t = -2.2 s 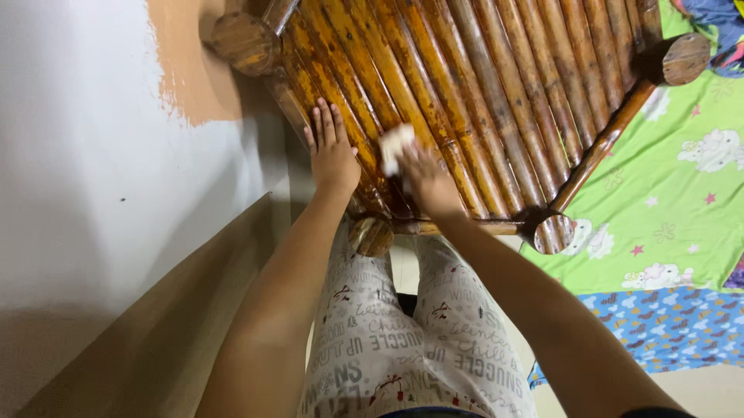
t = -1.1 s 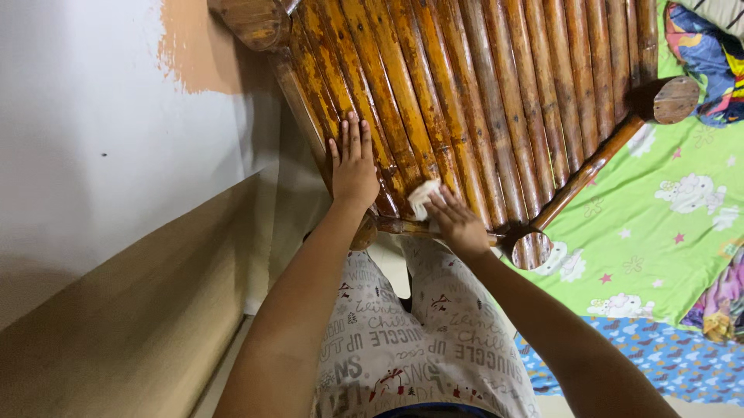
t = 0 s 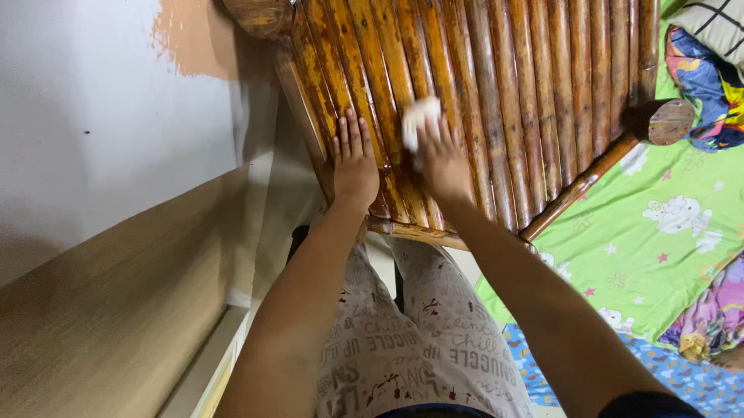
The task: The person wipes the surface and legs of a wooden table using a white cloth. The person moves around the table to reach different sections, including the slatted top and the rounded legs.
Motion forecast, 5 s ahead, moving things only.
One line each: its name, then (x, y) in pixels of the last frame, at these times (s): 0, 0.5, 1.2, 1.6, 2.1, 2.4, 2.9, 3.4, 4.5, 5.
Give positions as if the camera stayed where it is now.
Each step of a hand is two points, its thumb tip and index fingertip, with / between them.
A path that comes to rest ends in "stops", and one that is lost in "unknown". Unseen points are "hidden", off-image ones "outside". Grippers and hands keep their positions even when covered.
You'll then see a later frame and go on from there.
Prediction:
white cloth: (420, 121) (432, 190) outside (376, 11) outside outside outside outside outside outside
left hand: (361, 156)/(360, 114) (357, 158)/(362, 110) (353, 154)/(361, 104) (352, 142)/(354, 96) (357, 72)/(330, 7) (349, 77)/(332, 16) (337, 65)/(324, 11) (332, 73)/(323, 12) (341, 73)/(333, 10) (335, 73)/(334, 7)
right hand: (418, 157)/(420, 124) (452, 198)/(438, 192) (413, 20)/outside (399, 37)/(376, 14) outside outside (391, 1)/outside outside outside outside

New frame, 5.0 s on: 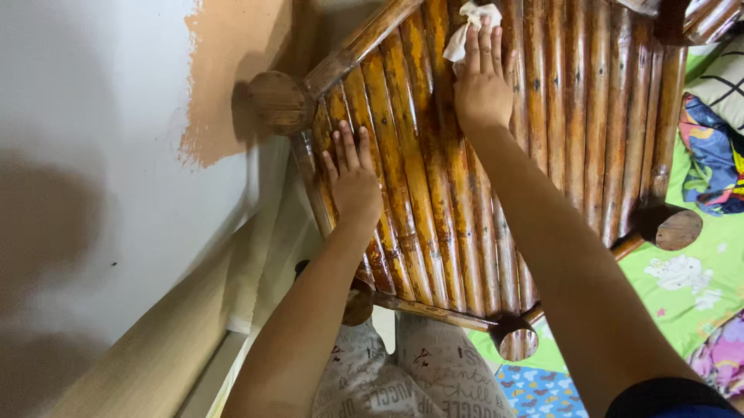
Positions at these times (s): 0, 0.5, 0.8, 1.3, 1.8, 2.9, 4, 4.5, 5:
white cloth: (471, 29) (464, 34) (462, 186) (447, 89) (440, 248) (424, 269) (457, 177) (474, 285) (464, 199)
left hand: (355, 179)/(360, 127) (358, 179)/(360, 130) (361, 177)/(359, 128) (378, 190)/(362, 138) (373, 191)/(372, 148) (416, 242)/(415, 207) (396, 245)/(408, 201) (396, 245)/(411, 202) (405, 249)/(411, 210)
right hand: (455, 57)/(471, 16) (447, 62)/(467, 21) (433, 215)/(464, 182) (394, 132)/(438, 87) (445, 268)/(442, 253) (420, 284)/(426, 270) (459, 179)/(464, 176) (478, 290)/(481, 290) (483, 213)/(473, 194)

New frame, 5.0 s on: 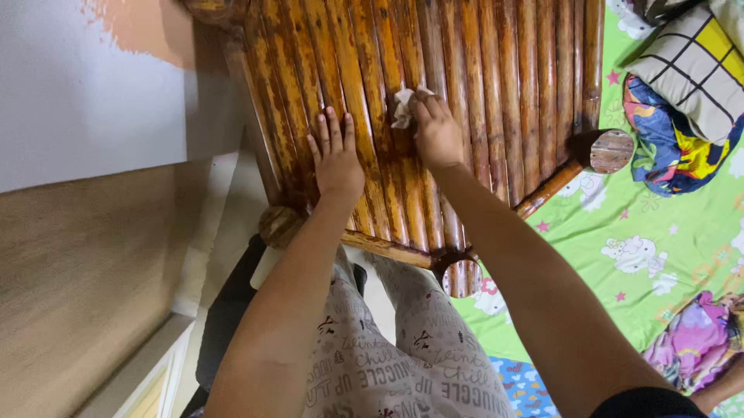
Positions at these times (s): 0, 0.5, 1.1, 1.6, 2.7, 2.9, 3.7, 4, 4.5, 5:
white cloth: (407, 106) (423, 194) (417, 180) (411, 174) (439, 218) (440, 179) (451, 183) (438, 218) (377, 218) (444, 199)
left hand: (343, 158)/(347, 113) (386, 176)/(353, 119) (385, 179)/(354, 123) (385, 180)/(353, 124) (386, 186)/(366, 139) (385, 185)/(363, 139) (386, 188)/(365, 142) (384, 187)/(365, 143) (382, 186)/(361, 140) (384, 178)/(371, 124)
right hand: (427, 122)/(415, 100) (415, 226)/(425, 196) (417, 204)/(415, 193) (385, 212)/(410, 176) (408, 245)/(445, 217) (403, 202)/(443, 178) (448, 209)/(438, 192) (454, 230)/(449, 228) (389, 227)/(384, 215) (450, 211)/(455, 206)

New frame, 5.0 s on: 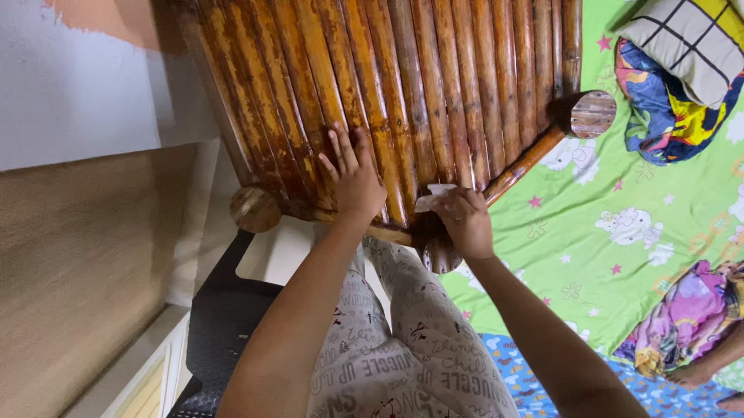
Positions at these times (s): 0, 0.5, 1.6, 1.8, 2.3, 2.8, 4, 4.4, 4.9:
white cloth: (434, 197) (409, 79) (422, 45) (424, 36) outside outside outside outside outside
left hand: (373, 179)/(358, 126) (391, 135)/(370, 89) (372, 63)/outside (370, 60)/outside (371, 57)/outside (368, 54)/outside (365, 47)/outside (371, 49)/outside (372, 52)/outside
right hand: (440, 209)/(445, 204) (426, 80)/(417, 67) (429, 46)/(432, 42) (431, 39)/(427, 42) outside outside outside outside outside

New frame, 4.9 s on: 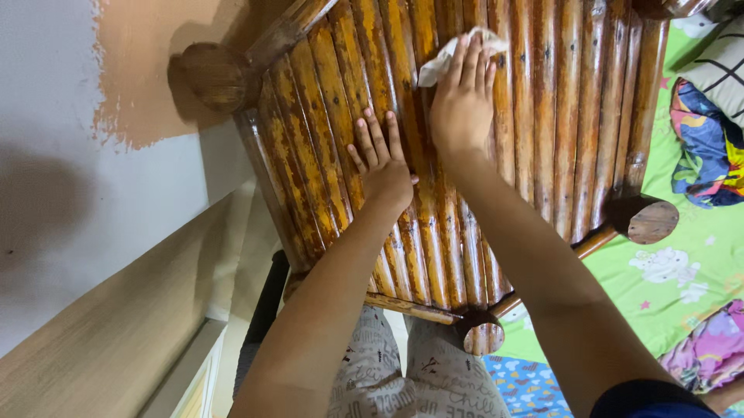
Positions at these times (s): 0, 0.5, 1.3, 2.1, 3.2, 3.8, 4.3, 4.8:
white cloth: (459, 56) (435, 13) (454, 51) (478, 132) (478, 297) (459, 310) (491, 196) (505, 238)
left hand: (413, 173)/(386, 112) (404, 178)/(383, 113) (412, 175)/(386, 116) (419, 202)/(422, 167) (436, 250)/(431, 188) (455, 254)/(441, 200) (465, 277)/(440, 201) (459, 279)/(441, 199)
right hand: (457, 64)/(465, 33) (461, 14)/outside (480, 57)/(476, 44) (484, 154)/(473, 133) (483, 287)/(480, 288) (469, 312)/(464, 308) (506, 204)/(500, 198) (508, 239)/(504, 231)

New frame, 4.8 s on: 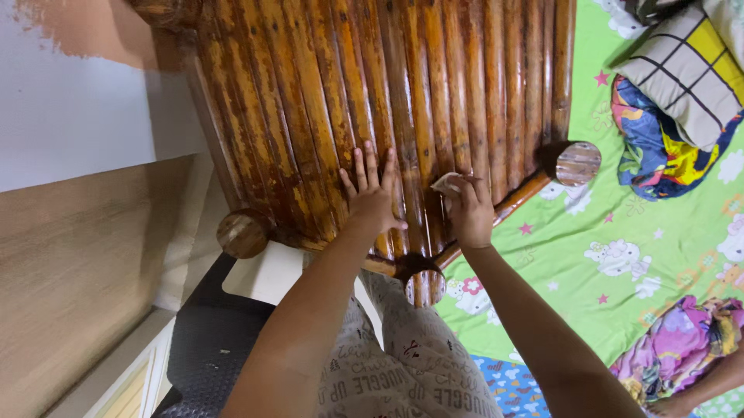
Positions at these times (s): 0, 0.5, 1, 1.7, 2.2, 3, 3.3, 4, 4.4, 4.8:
white cloth: (449, 183) (437, 20) outside (428, 44) outside outside outside (495, 14) outside outside
left hand: (408, 229)/(390, 148) (409, 231)/(388, 150) (410, 231)/(388, 154) (378, 86)/(340, 1) (375, 80)/outside (374, 79)/outside (372, 79)/outside (373, 86)/(345, 3) stops
right hand: (452, 185)/(447, 176) (442, 35)/(435, 22) (421, 13)/outside (408, 64)/(423, 39) outside (432, 9)/outside outside (440, 41)/(492, 16) outside outside

